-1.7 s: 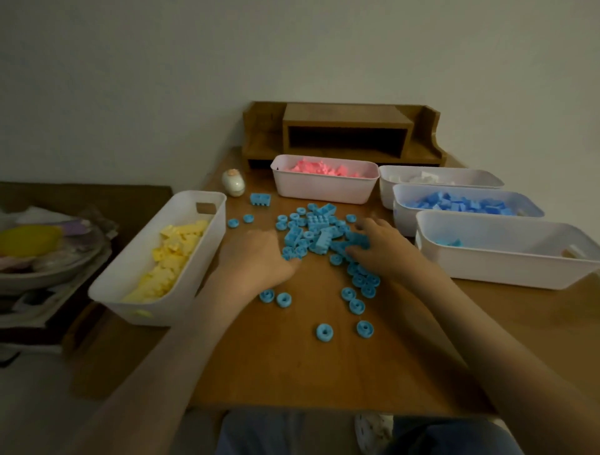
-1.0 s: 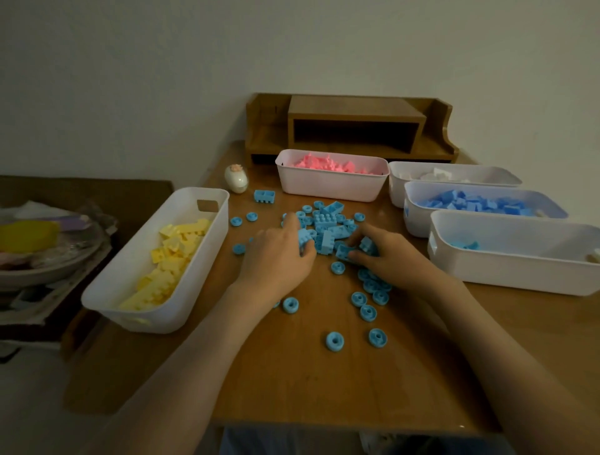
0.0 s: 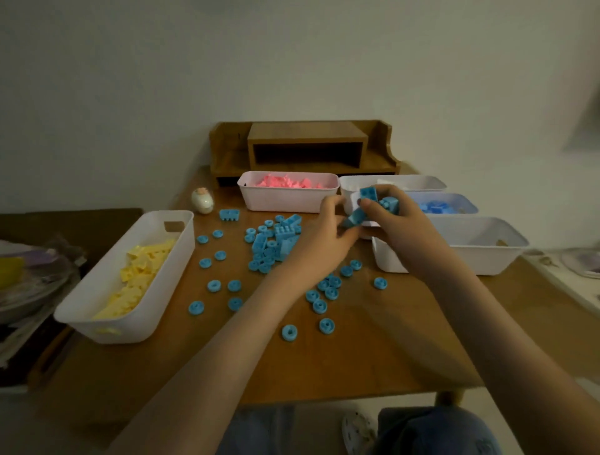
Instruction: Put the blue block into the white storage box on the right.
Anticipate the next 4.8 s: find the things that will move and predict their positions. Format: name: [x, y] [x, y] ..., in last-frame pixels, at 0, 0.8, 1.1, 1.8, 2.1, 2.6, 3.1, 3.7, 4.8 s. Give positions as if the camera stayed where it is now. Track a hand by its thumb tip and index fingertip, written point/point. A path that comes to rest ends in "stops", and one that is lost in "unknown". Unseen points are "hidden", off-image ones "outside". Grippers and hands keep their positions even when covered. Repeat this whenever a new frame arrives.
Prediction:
handful of turquoise blocks: [371, 206] [415, 240] [415, 240] [415, 240] [415, 240] hidden hidden hidden hidden
handful of turquoise bricks: [286, 233] [286, 233] [286, 233] [298, 249] [307, 239] [391, 202] [431, 232] hidden hidden
handful of turquoise pieces: [265, 251] [281, 247] [268, 239] [273, 253] [273, 255] [306, 228] [432, 233] hidden hidden
left hand: [358, 222]/[347, 193] [278, 242]/[278, 236] [276, 239]/[269, 243] [286, 255]/[274, 235] [285, 256]/[271, 232] [310, 227]/[302, 216] [422, 229]/[420, 224] [306, 234]/[292, 196] [261, 224]/[256, 226]
right hand: [362, 198]/[361, 192] [321, 223]/[312, 199] [288, 244]/[280, 213] [292, 248]/[298, 231] [304, 240]/[308, 227] [385, 193]/[393, 197] [436, 226]/[428, 219] [328, 223]/[323, 191] [266, 239]/[268, 232]

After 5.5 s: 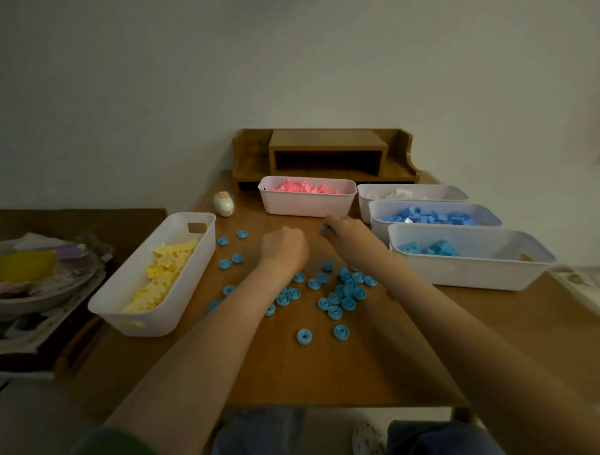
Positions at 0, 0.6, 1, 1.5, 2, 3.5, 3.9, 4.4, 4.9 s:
handful of turquoise round blocks: [344, 294] [344, 294] [344, 294] [344, 294] [344, 294] [325, 279] [331, 278] [342, 266] hidden
left hand: [297, 235]/[296, 246] [435, 184]/[425, 207] [469, 198]/[459, 217] [461, 227]/[451, 225] [405, 262]/[399, 224] [330, 282]/[311, 276] [326, 277]/[315, 276] [322, 262]/[311, 282] [346, 227]/[338, 257]
right hand: [322, 226]/[323, 226] [482, 181]/[474, 188] [445, 245]/[436, 234] [452, 248]/[450, 250] [414, 222]/[406, 213] [321, 265]/[336, 271] [323, 266]/[335, 268] [329, 251]/[342, 265] [408, 190]/[415, 216]

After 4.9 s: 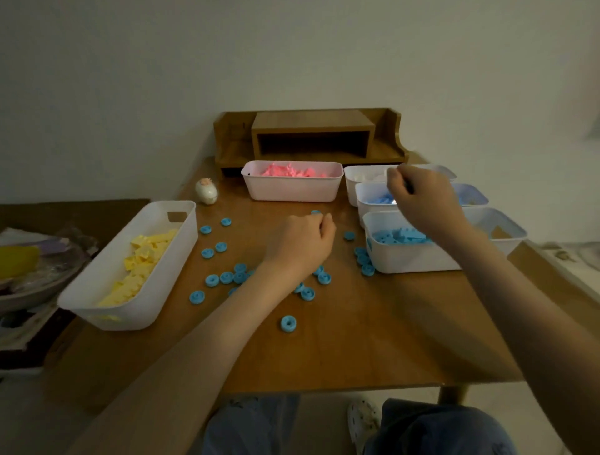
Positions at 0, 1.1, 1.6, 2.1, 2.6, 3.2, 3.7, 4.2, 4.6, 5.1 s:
left hand: [328, 210]/[321, 241] [391, 234]/[399, 193] [299, 300]/[276, 248] [261, 270]/[251, 261] [266, 267]/[248, 275] [271, 257]/[252, 266] [319, 227]/[301, 239] [380, 152]/[386, 179] [436, 197]/[416, 209] [401, 208]/[425, 199]
right hand: [391, 169]/[398, 196] [397, 213]/[384, 194] [286, 289]/[281, 250] [277, 263]/[286, 256] [278, 261]/[298, 264] [284, 254]/[298, 264] [343, 187]/[347, 215] [403, 203]/[413, 217] [433, 227]/[422, 218] [424, 213]/[421, 201]

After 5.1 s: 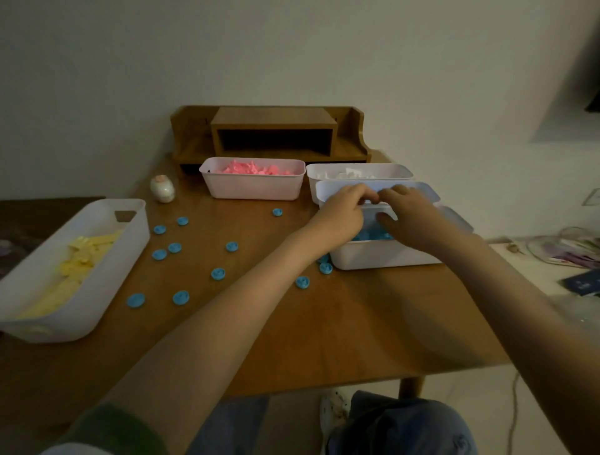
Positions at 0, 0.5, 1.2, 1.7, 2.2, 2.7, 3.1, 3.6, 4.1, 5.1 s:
left hand: [355, 207]/[378, 198] [255, 274]/[235, 237] [235, 257]/[229, 253] [236, 252]/[228, 278] [275, 225]/[268, 254] [374, 173]/[371, 183] [386, 216]/[380, 220] [355, 230]/[356, 198] [175, 280]/[165, 251] [171, 250]/[164, 226]
right hand: [378, 212]/[375, 200] [262, 277]/[268, 238] [277, 263]/[285, 243] [275, 261]/[292, 270] [278, 252]/[281, 245] [393, 167]/[392, 186] [385, 224]/[371, 216] [365, 198]/[361, 191] [269, 238]/[268, 213] [216, 249]/[211, 241]

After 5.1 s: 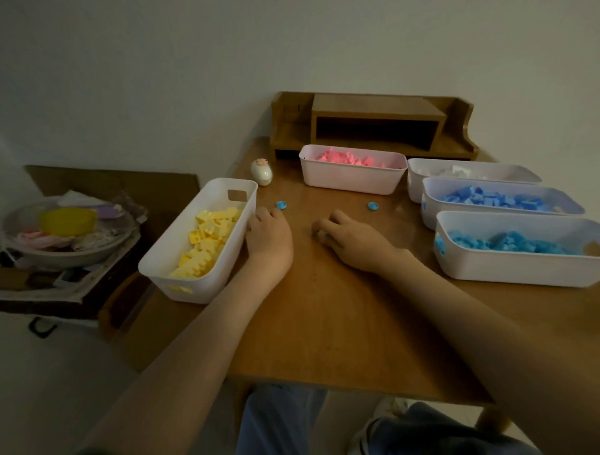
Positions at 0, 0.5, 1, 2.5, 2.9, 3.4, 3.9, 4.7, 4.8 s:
white box of turquoise blocks: [520, 249] [520, 249] [520, 249] [520, 249] [520, 249] [520, 249] [504, 249] [458, 248] [454, 247]
left hand: [275, 231]/[269, 208] [301, 205]/[290, 228] [293, 221]/[282, 213] [299, 225]/[291, 220] [330, 217]/[329, 219] [508, 208]/[499, 212] [452, 215]/[414, 199] [403, 230]/[373, 205] [401, 230]/[376, 209]
right hand: [319, 236]/[313, 227] [311, 210]/[315, 216] [296, 204]/[292, 195] [365, 204]/[367, 192] [361, 192]/[355, 176] [514, 215]/[525, 219] [504, 219]/[480, 211] [497, 241]/[483, 237] [495, 235]/[484, 232]

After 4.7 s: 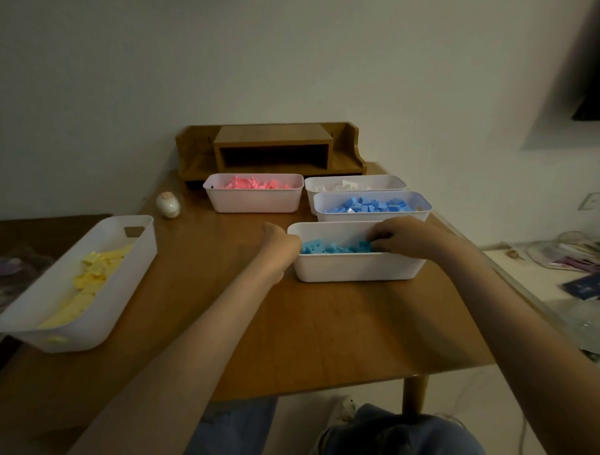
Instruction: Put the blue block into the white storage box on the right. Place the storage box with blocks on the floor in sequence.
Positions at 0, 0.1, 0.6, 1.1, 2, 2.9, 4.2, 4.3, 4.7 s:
white box of yellow blocks: [83, 282] [83, 282] [83, 282] [83, 282] [83, 282] [80, 282] outside outside [15, 380]
small white egg-shaped toy: [168, 205] [168, 205] [168, 205] [163, 204] [185, 164] [158, 157] hidden hidden hidden
left hand: [295, 243]/[270, 225] [292, 243]/[273, 228] [223, 232]/[219, 219] [121, 193]/[133, 190] [165, 182]/[178, 170] [106, 217]/[112, 223] outside outside outside
right hand: [369, 242]/[362, 239] [366, 237]/[361, 236] [254, 227]/[241, 207] [148, 207]/[154, 191] [179, 167]/[192, 151] [119, 201]/[135, 201] outside outside/[19, 400] [19, 406]/[53, 376]

